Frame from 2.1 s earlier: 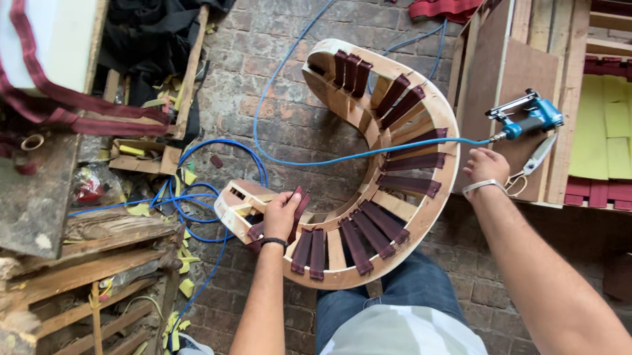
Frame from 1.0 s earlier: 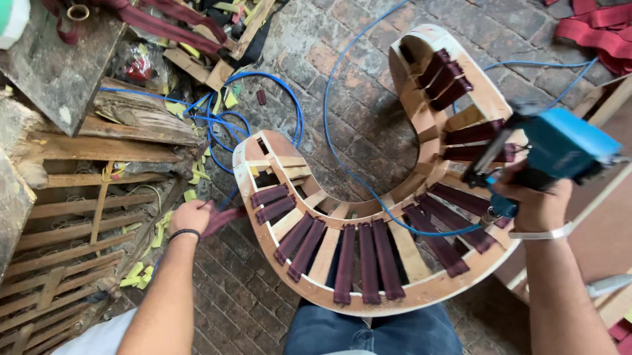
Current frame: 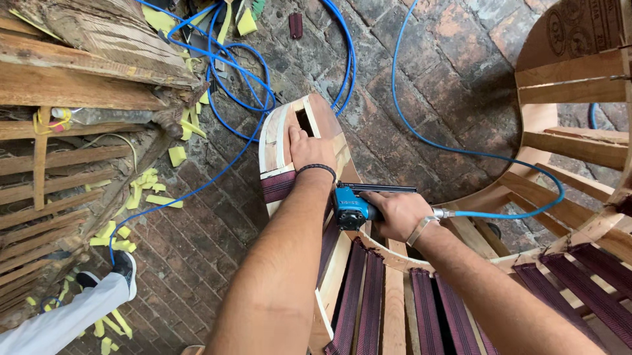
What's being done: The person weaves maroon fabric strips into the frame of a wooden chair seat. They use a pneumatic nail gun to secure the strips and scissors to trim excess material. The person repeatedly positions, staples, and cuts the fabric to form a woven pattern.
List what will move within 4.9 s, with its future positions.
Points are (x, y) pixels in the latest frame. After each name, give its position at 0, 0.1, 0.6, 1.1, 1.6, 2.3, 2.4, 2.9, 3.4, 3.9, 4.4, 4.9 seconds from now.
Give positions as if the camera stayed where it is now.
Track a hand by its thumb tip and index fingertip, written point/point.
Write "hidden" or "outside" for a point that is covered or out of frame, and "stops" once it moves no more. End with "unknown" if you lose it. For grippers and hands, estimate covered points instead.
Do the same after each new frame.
blue pneumatic staple gun: (363, 205) (360, 207) (353, 203) (347, 200) (348, 193) (336, 183) (334, 182) (343, 196) (365, 198) (380, 205) (362, 186) (367, 168)
long maroon webbing strip: (279, 185) (280, 186) (280, 183) (318, 175) (304, 180) (294, 167) (293, 166) (296, 168) (276, 205) (275, 196) (288, 198) (294, 195)
curved wooden chair frame: (464, 291) (466, 288) (472, 285) (472, 286) (462, 286) (465, 283) (464, 283) (469, 285) (481, 287) stops
blue air hose: (434, 145) (435, 145) (441, 144) (435, 145) (420, 144) (418, 141) (416, 140) (419, 142) (424, 143) (436, 148) (434, 142) (424, 142)
left hand: (326, 150)/(320, 152) (324, 151)/(318, 153) (323, 151)/(316, 153) (305, 180)/(303, 168) (304, 193)/(304, 178) (309, 198)/(302, 182) (309, 202)/(302, 183) (307, 202)/(305, 189) (326, 182)/(321, 172) (323, 165)/(321, 164) (337, 216)/(325, 196) (339, 182)/(331, 186)
right hand: (379, 221)/(364, 192) (377, 222)/(360, 193) (365, 214)/(350, 190) (370, 209)/(353, 187) (367, 208)/(350, 178) (364, 196)/(346, 170) (362, 191)/(350, 171) (365, 209)/(351, 181) (385, 213)/(373, 188) (397, 219)/(386, 193) (385, 203)/(366, 173) (382, 187)/(379, 164)

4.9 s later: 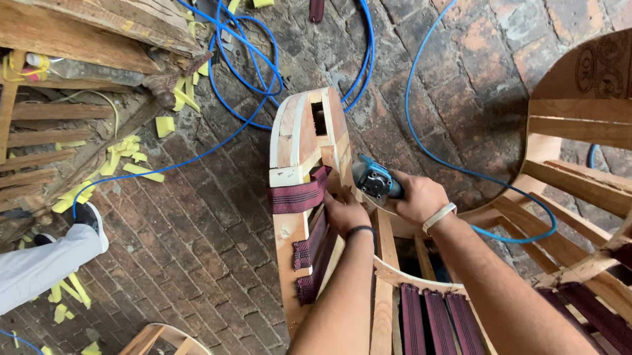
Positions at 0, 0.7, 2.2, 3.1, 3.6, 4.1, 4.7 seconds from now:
blue pneumatic staple gun: (377, 179) (380, 184) (342, 199) stops
long maroon webbing strip: (296, 196) (296, 196) (301, 197) (314, 191) stops
curved wooden chair frame: (464, 311) (464, 311) (465, 310) (448, 312) (449, 311) (449, 315) (452, 322)
blue air hose: (436, 160) (438, 162) (421, 165) (425, 164) (425, 163) (424, 162) (431, 171)
left hand: (342, 187)/(333, 189) (327, 179)/(331, 181) (396, 232)/(397, 230) (290, 164)/(274, 149) (287, 164)/(271, 147) (286, 164)/(271, 149) (300, 168)/(279, 150)
right hand: (388, 200)/(388, 176) (393, 202)/(390, 181) (362, 211)/(357, 191) (362, 216)/(354, 192) (363, 215)/(352, 186) (365, 216)/(361, 191) (366, 216)/(353, 183)

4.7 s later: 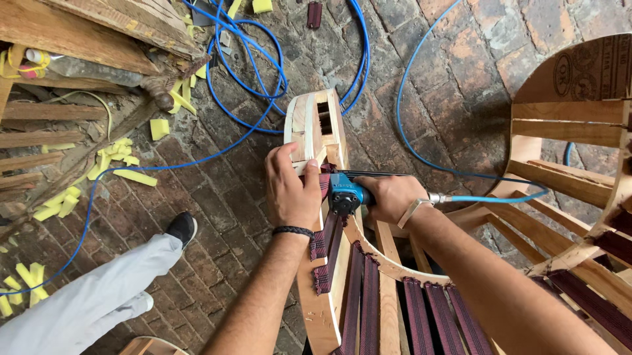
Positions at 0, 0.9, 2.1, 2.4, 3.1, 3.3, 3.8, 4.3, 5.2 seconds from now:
blue pneumatic staple gun: (350, 192) (390, 224) (360, 242) (358, 195) (367, 205) (386, 220) outside outside outside
long maroon webbing strip: (323, 184) (291, 182) (296, 198) (304, 198) (309, 196) (305, 196) (327, 218) hidden hidden
curved wooden chair frame: (459, 306) (459, 312) (459, 312) (459, 312) (459, 312) (459, 312) (475, 333) (510, 320) (501, 306)
blue air hose: (433, 166) (433, 170) (422, 190) (388, 137) (393, 143) (399, 159) (440, 192) (507, 263) (510, 181)
left hand: (312, 162)/(292, 145) (343, 186)/(340, 185) (282, 203)/(258, 210) (295, 196)/(277, 205) (299, 196)/(280, 205) (298, 192)/(278, 199) (407, 246)/(406, 222) outside outside
right hand: (372, 210)/(358, 180) (405, 242)/(400, 216) (381, 269)/(374, 241) (392, 221)/(383, 193) (390, 228)/(390, 201) (404, 245)/(407, 216) outside outside outside

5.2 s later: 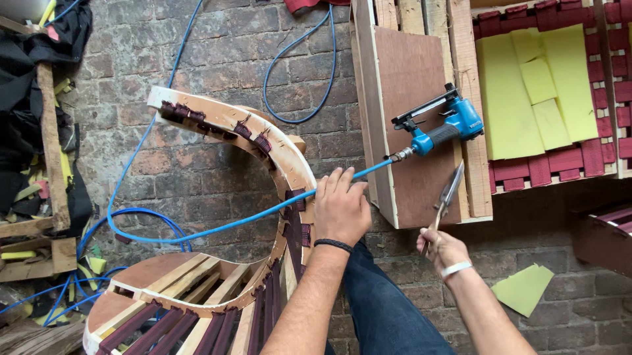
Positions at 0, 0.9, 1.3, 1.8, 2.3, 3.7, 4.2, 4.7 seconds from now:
brass-handled scissors: (441, 209) outside outside outside outside outside outside outside
long maroon webbing strip: hidden (115, 345) outside (113, 352) outside outside outside outside
left hand: (361, 194)/(364, 183) (127, 346)/(106, 349) (124, 342)/(111, 343) (131, 342)/(120, 342) outside outside outside outside
right hand: (423, 229)/(422, 232) outside outside outside outside outside outside outside

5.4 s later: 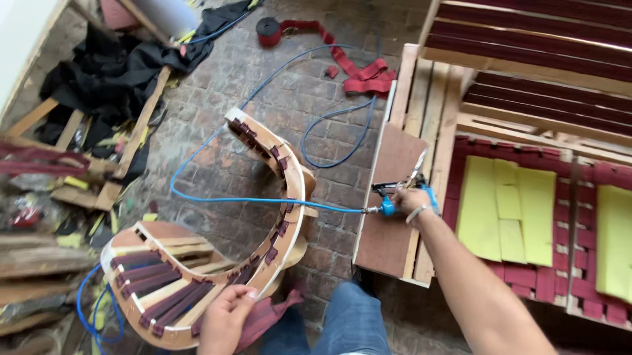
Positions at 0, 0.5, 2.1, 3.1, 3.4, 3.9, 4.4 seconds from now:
brass-handled scissors: (415, 176) (420, 148) hidden (416, 146) stops
long maroon webbing strip: (265, 316) (262, 306) (184, 343) (183, 294) (191, 301) (223, 292) (234, 257)
left hand: (250, 293)/(252, 291) (231, 303)/(233, 300) outside outside outside outside (223, 257)/(213, 235)
right hand: (397, 183)/(395, 191) (401, 154)/(405, 155) (288, 202)/(280, 204) (246, 223)/(251, 224) (281, 222)/(285, 220) (344, 184)/(347, 181) (231, 225)/(232, 224)

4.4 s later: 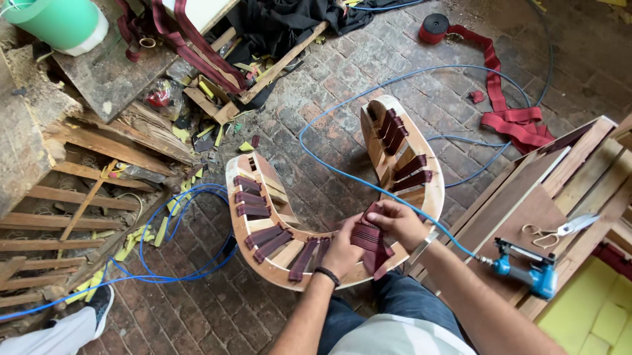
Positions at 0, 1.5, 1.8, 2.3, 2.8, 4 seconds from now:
long maroon webbing strip: (369, 242) (342, 253) (345, 250) (348, 253) (344, 253) (243, 295)
curved wooden chair frame: (341, 247) (341, 247) (341, 247) (341, 247) (341, 247) (363, 233)
blue air hose: (351, 177) (583, 173) outside (469, 101) (383, 118) (383, 118)
left hand: (366, 239)/(364, 215) (339, 258)/(340, 247) (340, 253)/(344, 246) (346, 259)/(348, 252) (343, 260)/(344, 248) (241, 316)/(239, 310)
right hand: (374, 212)/(373, 210) (572, 170)/(560, 172) (619, 160)/(610, 166) (512, 163)/(508, 165) (360, 283)/(352, 271) (287, 267)/(283, 272)

